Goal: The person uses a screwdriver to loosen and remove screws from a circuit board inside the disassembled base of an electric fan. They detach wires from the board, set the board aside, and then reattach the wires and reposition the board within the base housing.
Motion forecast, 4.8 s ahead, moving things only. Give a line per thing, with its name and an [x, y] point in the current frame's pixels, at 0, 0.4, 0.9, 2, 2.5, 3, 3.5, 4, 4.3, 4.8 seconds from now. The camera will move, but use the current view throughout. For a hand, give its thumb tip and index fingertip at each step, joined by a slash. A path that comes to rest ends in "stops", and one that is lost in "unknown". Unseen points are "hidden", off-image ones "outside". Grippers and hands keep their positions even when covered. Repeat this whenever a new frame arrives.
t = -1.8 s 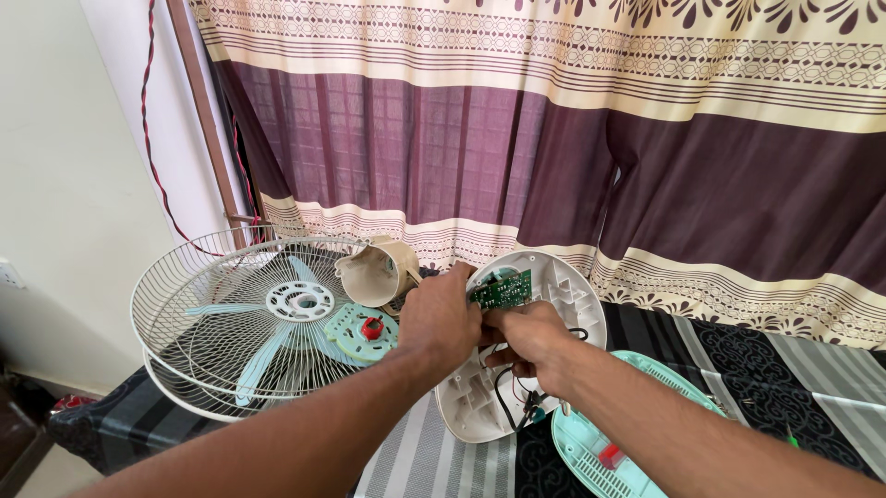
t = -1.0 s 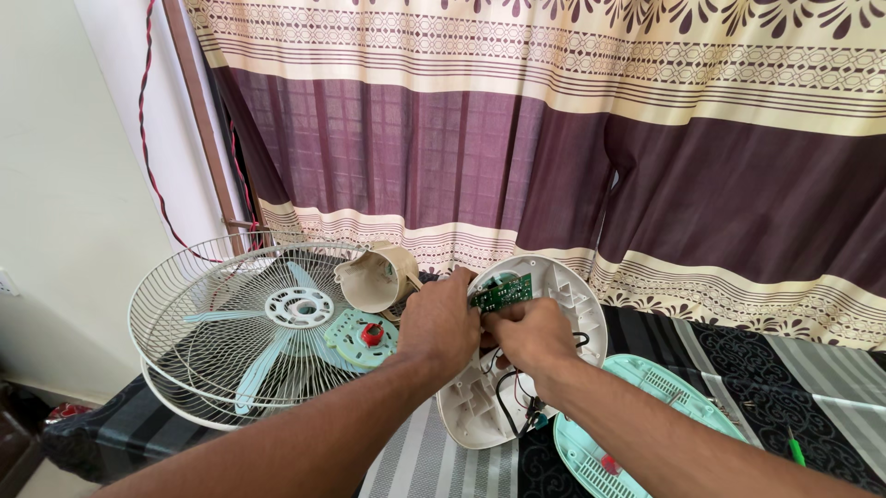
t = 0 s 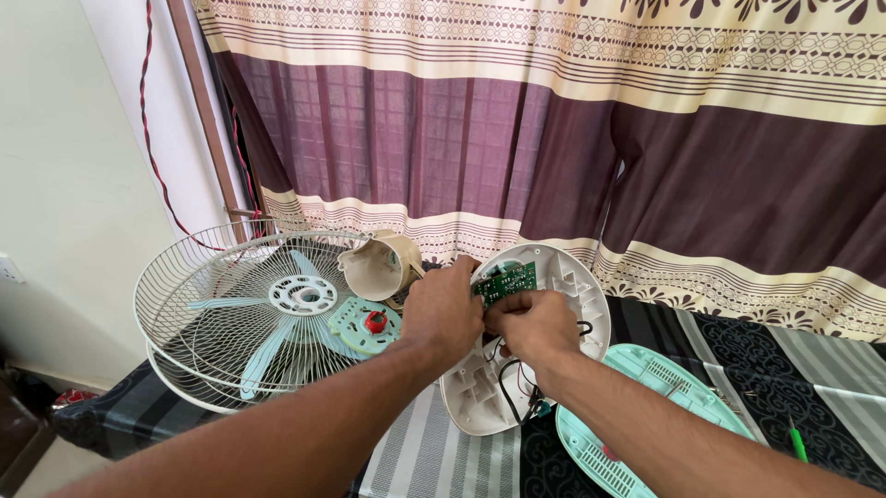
green and brown circuit board: [505, 282] [505, 281] [505, 282] [505, 282] [504, 283] [502, 285] [499, 294] [501, 302] stops
small metal screw: hidden hidden hidden hidden hidden hidden hidden hidden [513, 319] [529, 334]
left hand: [477, 303]/[472, 277] [477, 302]/[470, 276] [477, 301]/[471, 275] [475, 301]/[471, 274] [473, 302]/[471, 274] [471, 305]/[469, 274] [472, 310]/[468, 272] [487, 326]/[470, 262] [503, 325]/[488, 301] [525, 342]/[515, 336]
right hand: [488, 319]/[488, 321] [489, 312]/[487, 322] [489, 309]/[484, 331] [488, 318]/[490, 317] [484, 319]/[493, 315] [486, 324]/[496, 318] [494, 316]/[500, 319] [506, 323]/[508, 327] [517, 323]/[515, 328] [537, 340]/[537, 344]

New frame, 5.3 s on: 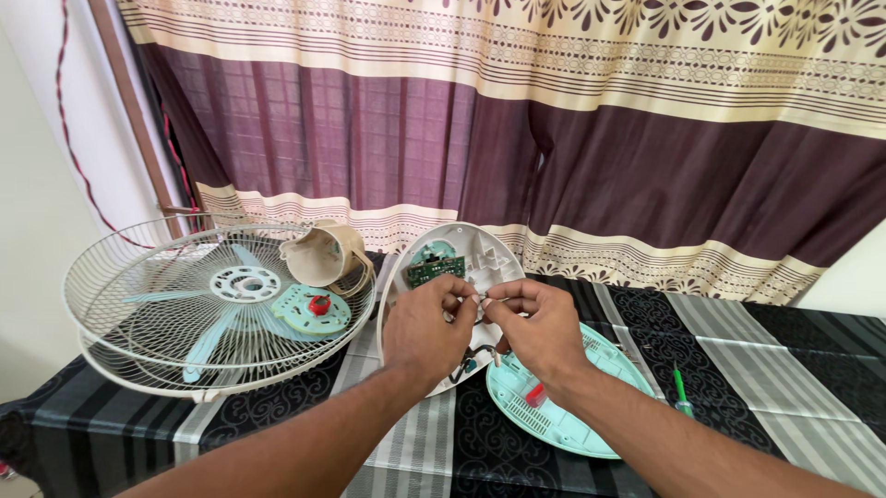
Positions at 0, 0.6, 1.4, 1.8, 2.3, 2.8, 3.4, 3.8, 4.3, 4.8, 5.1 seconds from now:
small metal screw: [480, 302] [569, 316] [657, 321] [663, 334] [656, 340] hidden hidden hidden hidden hidden hidden
left hand: [475, 303]/[471, 299] [567, 317]/[563, 316] [654, 336]/[650, 318] [667, 348]/[659, 327] [667, 350]/[648, 335] [660, 361]/[634, 344] [654, 357]/[631, 336] [663, 335]/[654, 330] [630, 316]/[625, 309] [548, 307]/[541, 301] [462, 285]/[455, 295]
right hand: [489, 305]/[487, 300] [580, 314]/[575, 321] [666, 321]/[661, 323] [675, 336]/[667, 334] [670, 344]/[663, 339] [660, 348]/[651, 345] [661, 344]/[654, 343] [668, 328]/[660, 327] [640, 307]/[632, 306] [555, 278]/[549, 286] [485, 251]/[478, 284]

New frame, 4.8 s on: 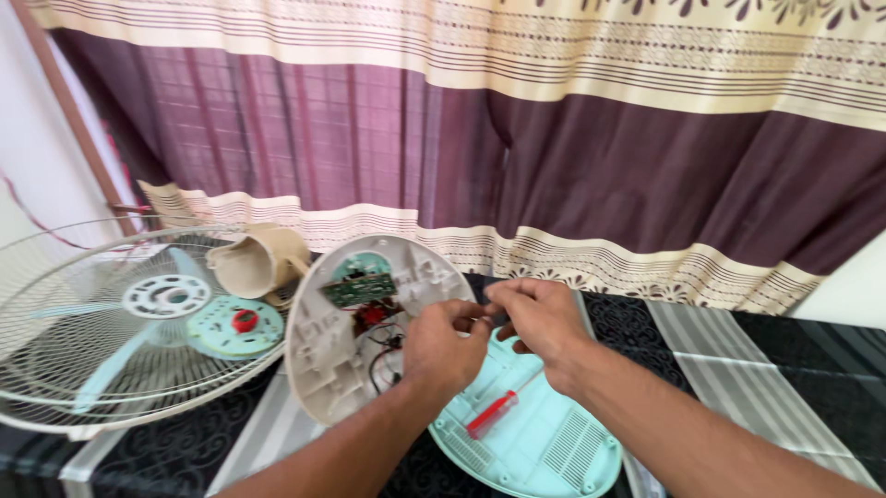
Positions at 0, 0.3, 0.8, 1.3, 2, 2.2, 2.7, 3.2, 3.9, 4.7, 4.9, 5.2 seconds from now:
green and brown circuit board: [359, 289] [359, 289] [369, 294] [386, 323] [394, 352] [396, 358] [389, 376] [382, 379] [380, 376] [353, 372] [332, 377] [326, 379]
left hand: [485, 325]/[481, 317] [383, 300]/[381, 309] [338, 287]/[347, 310] [359, 344]/[367, 347] [366, 391]/[362, 378] [368, 397]/[366, 384] [366, 410]/[359, 405] [345, 412]/[344, 396] [317, 411]/[323, 389] [314, 394]/[313, 376] [297, 396]/[294, 379] [291, 394]/[289, 378]
right hand: [493, 292]/[489, 300] [409, 261]/[405, 298] [395, 277]/[387, 297] [412, 328]/[400, 348] [421, 375]/[413, 379] [422, 384]/[418, 382] [419, 392]/[418, 395] [417, 398]/[419, 406] [415, 381]/[410, 389] [378, 414]/[374, 407] [374, 417]/[380, 400] [385, 420]/[410, 373]

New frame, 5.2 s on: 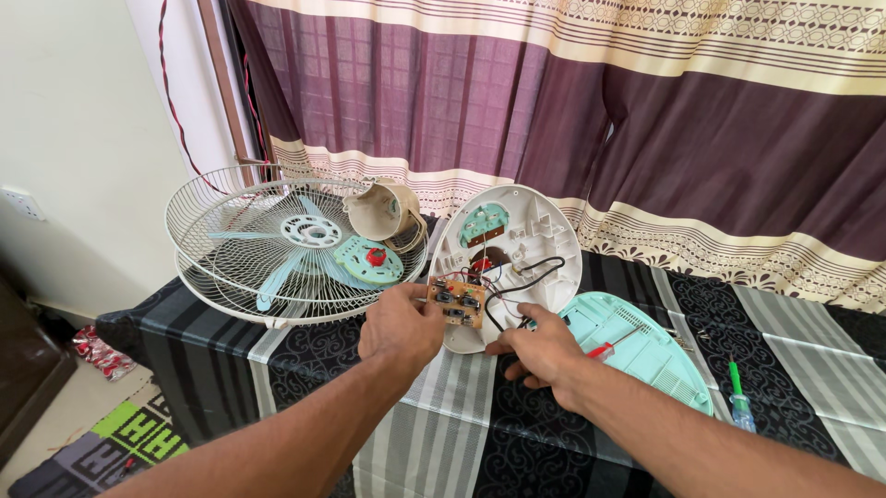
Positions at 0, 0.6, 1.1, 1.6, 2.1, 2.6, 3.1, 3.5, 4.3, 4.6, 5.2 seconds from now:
green and brown circuit board: [455, 302] [464, 305] [470, 317] stops
white fan base housing: [505, 268] [505, 268] [507, 268] [498, 266] [497, 273] [497, 274] [503, 269] [505, 278] [491, 292] [504, 285] [509, 295]
left hand: [436, 306]/[428, 296] [446, 312]/[436, 305] [436, 285]/[419, 268] [445, 256]/[438, 232] [433, 249]/[432, 226] [425, 250]/[420, 230] [444, 237]/[432, 221] [419, 236]/[411, 227] [424, 229]/[418, 217] [467, 195]/[464, 198] [503, 184]/[496, 205]
right hand: [507, 339]/[519, 309] [520, 342]/[538, 311] [524, 294]/[523, 298] [536, 273]/[535, 265] [567, 250]/[579, 246] [567, 249]/[563, 256] [565, 258]/[553, 253] [571, 264]/[564, 257] [577, 231]/[557, 250] [573, 228]/[550, 247] [567, 232]/[546, 250]

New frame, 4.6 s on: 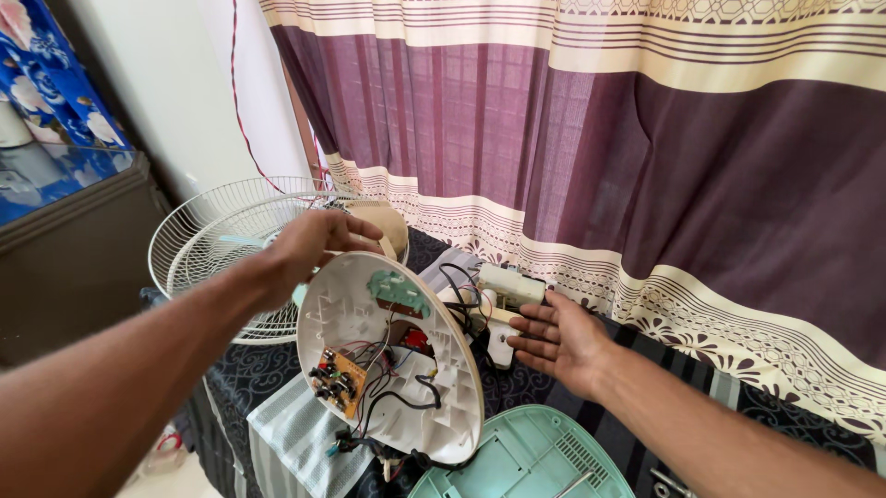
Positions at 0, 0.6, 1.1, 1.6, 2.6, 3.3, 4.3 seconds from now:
white fan base housing: [389, 357] [398, 370] [398, 370] [398, 370] [379, 357] [348, 363] [333, 364]
left hand: [346, 240]/[375, 239] [446, 223]/[456, 245] [471, 241]/[481, 270] [477, 237]/[485, 270] [346, 263]/[379, 259] [288, 330]/[310, 244] [260, 310]/[312, 298]
right hand: [550, 292]/[520, 310] [554, 294]/[528, 311] [554, 292]/[529, 309] [549, 280]/[522, 299] [416, 293]/[424, 300] [343, 368]/[402, 329] [316, 267]/[344, 310]

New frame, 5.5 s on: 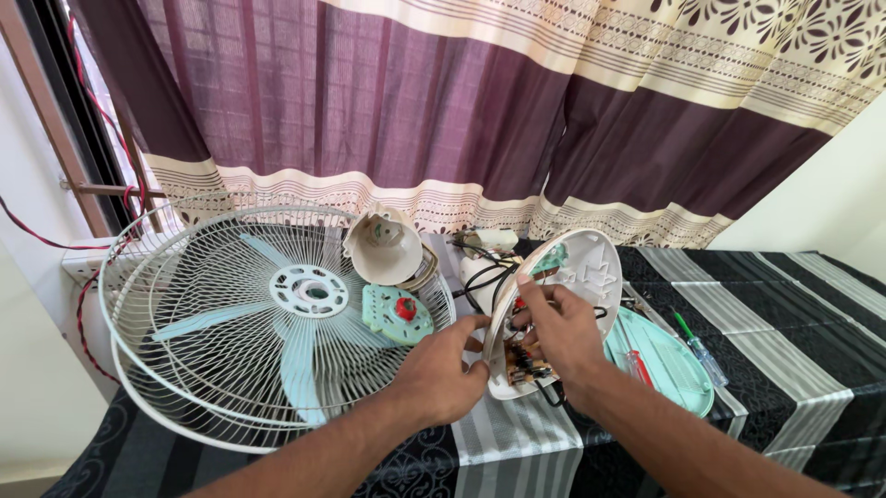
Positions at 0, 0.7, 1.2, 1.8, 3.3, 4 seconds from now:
green and brown circuit board: [526, 362] [526, 362] [526, 362] [530, 351] [555, 273] [553, 271]
left hand: [483, 366]/[485, 320] [517, 311]/[495, 285] [501, 327]/[477, 316] [521, 384]/[515, 375] [576, 310]/[542, 285] [576, 310]/[532, 281]
right hand: [523, 283]/[518, 305] [600, 284]/[585, 291] [590, 311]/[579, 318] [568, 346]/[558, 342] [594, 285]/[577, 268] [592, 272]/[581, 262]

